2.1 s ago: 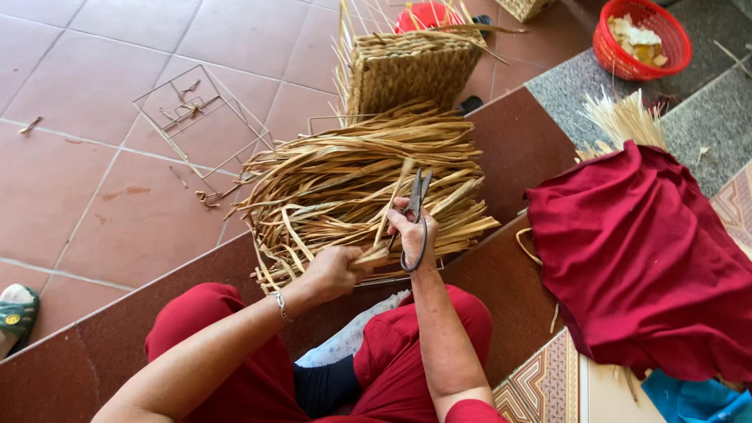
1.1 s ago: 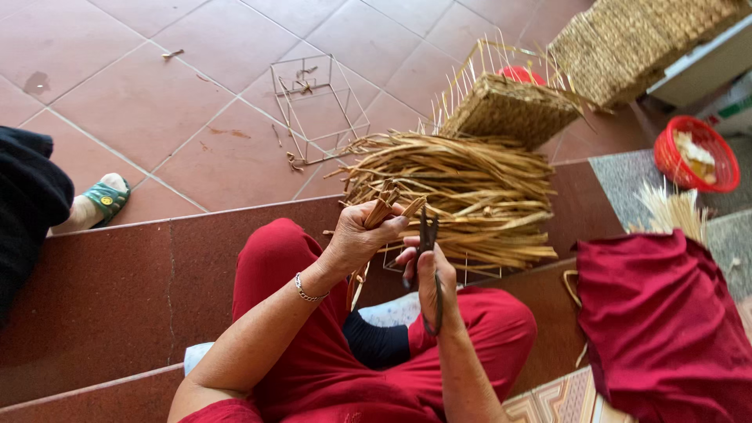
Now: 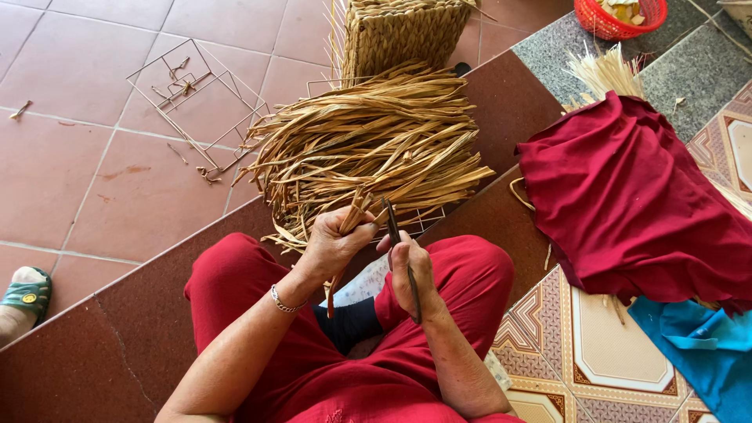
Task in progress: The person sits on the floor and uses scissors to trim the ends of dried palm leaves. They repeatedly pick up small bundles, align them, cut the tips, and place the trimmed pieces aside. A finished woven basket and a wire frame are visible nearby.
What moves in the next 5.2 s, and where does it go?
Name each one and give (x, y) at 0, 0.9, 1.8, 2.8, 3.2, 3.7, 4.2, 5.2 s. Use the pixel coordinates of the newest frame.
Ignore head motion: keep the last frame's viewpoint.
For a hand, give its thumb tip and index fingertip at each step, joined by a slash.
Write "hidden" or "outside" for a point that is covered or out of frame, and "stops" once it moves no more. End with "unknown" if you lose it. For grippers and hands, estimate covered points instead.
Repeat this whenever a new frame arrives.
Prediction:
metal scissors: (398, 247) (471, 214) (413, 244) (411, 221) (412, 218) (459, 173) (459, 167) (420, 224)
small bundle of dried leaves: (345, 237) (360, 197) (363, 199) (366, 211) (367, 210) (356, 193) (360, 192) (375, 204)
left hand: (371, 228)/(372, 226) (402, 178)/(399, 173) (385, 175)/(392, 186) (392, 197)/(394, 201) (392, 199)/(392, 206) (368, 174)/(374, 191) (382, 178)/(387, 181) (403, 198)/(403, 200)
right hand: (404, 244)/(383, 248) (467, 192)/(453, 198) (390, 240)/(391, 229) (408, 213)/(393, 214) (416, 208)/(395, 213) (439, 155)/(455, 156) (431, 164)/(445, 153) (417, 215)/(406, 210)

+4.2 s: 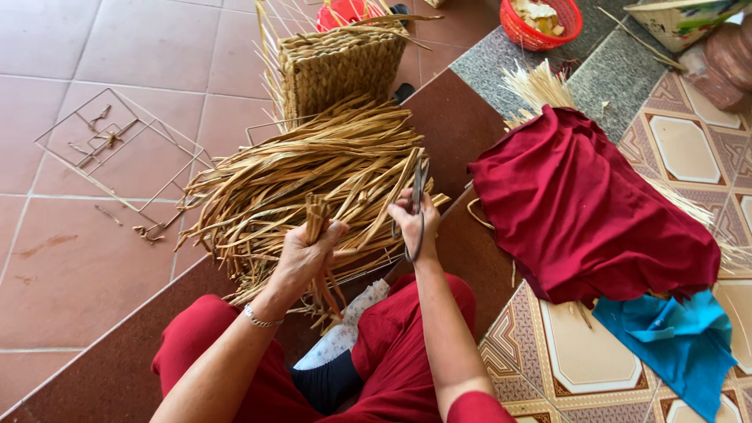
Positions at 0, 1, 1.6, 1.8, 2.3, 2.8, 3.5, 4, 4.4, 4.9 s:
metal scissors: (416, 202) (385, 274) (384, 274) (383, 274) (423, 248) (395, 213) (356, 283) (352, 287) (365, 281) (381, 256)
small bundle of dried leaves: (318, 244) (336, 258) (341, 260) (342, 261) (330, 262) (322, 260) (329, 258) (326, 254) (320, 249) (328, 250)
left hand: (339, 227)/(346, 228) (365, 248)/(365, 249) (365, 246)/(366, 249) (366, 247)/(366, 251) (349, 242)/(353, 248) (346, 247)/(346, 235) (334, 221)/(347, 216) (342, 223)/(347, 222) (338, 220)/(342, 219) (351, 236)/(354, 232)
right hand: (388, 202)/(401, 189) (381, 269)/(368, 259) (386, 273)/(367, 270) (386, 274)/(367, 271) (421, 234)/(406, 237) (384, 197)/(393, 208) (344, 283)/(348, 282) (336, 294)/(342, 297) (357, 289)/(353, 277) (378, 250)/(361, 247)

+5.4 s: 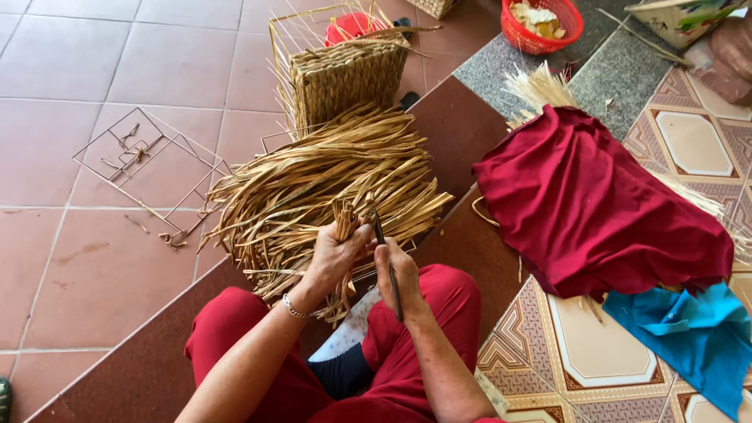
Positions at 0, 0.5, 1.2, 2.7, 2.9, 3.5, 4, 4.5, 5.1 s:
metal scissors: (384, 253) (404, 242) (391, 241) hidden (364, 216) stops
small bundle of dried leaves: (343, 244) (343, 255) (351, 257) (289, 165) (303, 166) (576, 352) (572, 367) (570, 346) (570, 346)
right hand: (383, 244)/(372, 244) (399, 236)/(385, 241) (372, 238)/(371, 234) (376, 225)/(354, 225) (423, 227)/(412, 233) (642, 405)/(645, 396) (617, 398)/(639, 385) (424, 245)/(426, 240) (370, 223)/(375, 205)

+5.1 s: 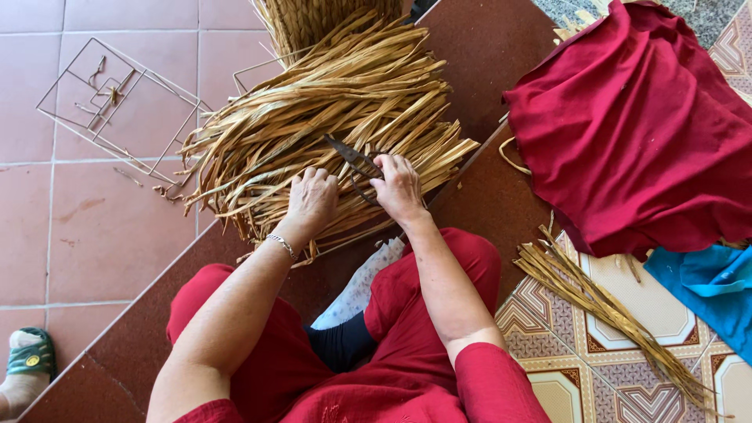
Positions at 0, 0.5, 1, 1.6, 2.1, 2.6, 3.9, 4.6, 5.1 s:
metal scissors: (362, 165) (465, 135) (447, 144) (418, 166) (421, 168) (428, 166) (419, 169) (423, 168) (428, 167)
small bundle of dried leaves: hidden hidden hidden (384, 146) (389, 147) (393, 148) (377, 138) (384, 136) (394, 133)
left hand: (335, 193)/(332, 188) (284, 212)/(285, 200) (391, 145)/(382, 136) (401, 128)/(401, 127) (406, 132)/(405, 137) (408, 133)/(408, 138) (392, 128)/(390, 137) (394, 125)/(393, 127) (408, 132)/(401, 130)
right hand: (369, 176)/(374, 156) (476, 133)/(454, 119) (462, 133)/(437, 126) (414, 160)/(404, 145) (413, 161)/(407, 150) (434, 158)/(415, 153) (412, 165)/(406, 142) (415, 165)/(412, 141) (421, 165)/(414, 141)

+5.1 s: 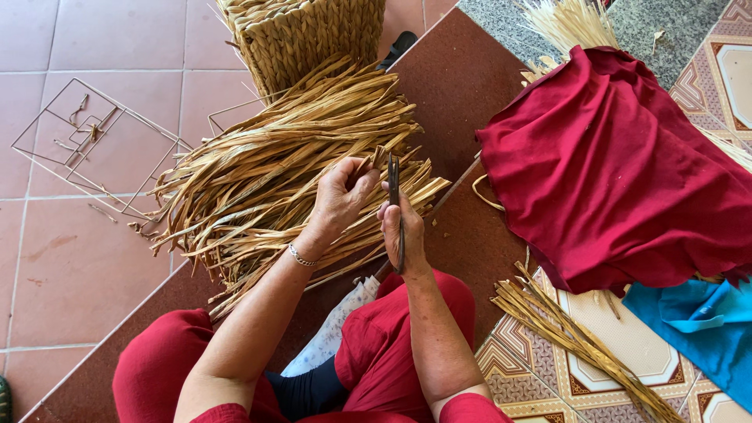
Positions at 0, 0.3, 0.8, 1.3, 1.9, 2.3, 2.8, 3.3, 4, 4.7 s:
metal scissors: (396, 209) (391, 214) (389, 217) (392, 214) (449, 201) (433, 194) (434, 199) (381, 194) (338, 225) (339, 230)
small bundle of dried leaves: (363, 175) (359, 178) (361, 179) (366, 183) (350, 207) (351, 213) (355, 204) (318, 186) (290, 192) (297, 198)
left hand: (377, 174)/(371, 172) (376, 173)/(374, 175) (377, 176)/(377, 184) (379, 186)/(378, 192) (385, 181)/(375, 177) (378, 198)/(376, 203) (376, 204)/(373, 198) (332, 187)/(339, 183) (313, 196)/(313, 184) (311, 194)/(318, 194)
right hand: (389, 208)/(384, 183) (384, 210)/(381, 186) (384, 210)/(380, 193) (396, 210)/(383, 196) (448, 187)/(435, 187) (415, 189)/(422, 179) (403, 196)/(419, 178) (350, 200)/(362, 174) (326, 228)/(324, 196) (329, 232)/(326, 205)

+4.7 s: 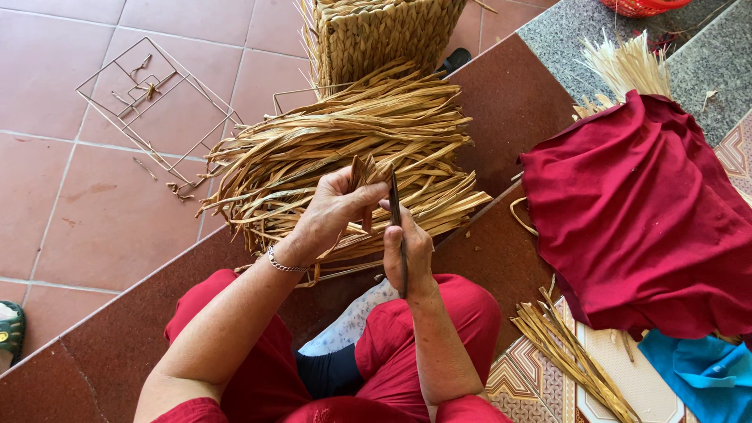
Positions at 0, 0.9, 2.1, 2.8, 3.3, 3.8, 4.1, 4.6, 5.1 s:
metal scissors: (397, 226) (397, 228) (397, 232) (477, 211) (488, 217) (462, 213) (462, 211) (419, 200) (414, 208)
small bundle of dried leaves: (364, 188) (360, 187) (359, 191) (378, 197) (255, 225) (318, 227) (345, 225) (358, 241) (348, 184)
left hand: (380, 187)/(384, 188) (379, 190)/(382, 195) (376, 193)/(380, 199) (384, 209)/(392, 199) (197, 213)/(217, 203) (385, 211)/(376, 215) (387, 216)/(384, 213) (398, 241)/(391, 234) (374, 170)/(374, 163)
right hand: (391, 225)/(386, 200) (393, 231)/(388, 199) (399, 237)/(381, 208) (481, 195)/(463, 190) (470, 210)/(479, 204) (445, 205)/(464, 200) (450, 200)/(457, 199) (405, 201)/(410, 186) (388, 212)/(401, 193)

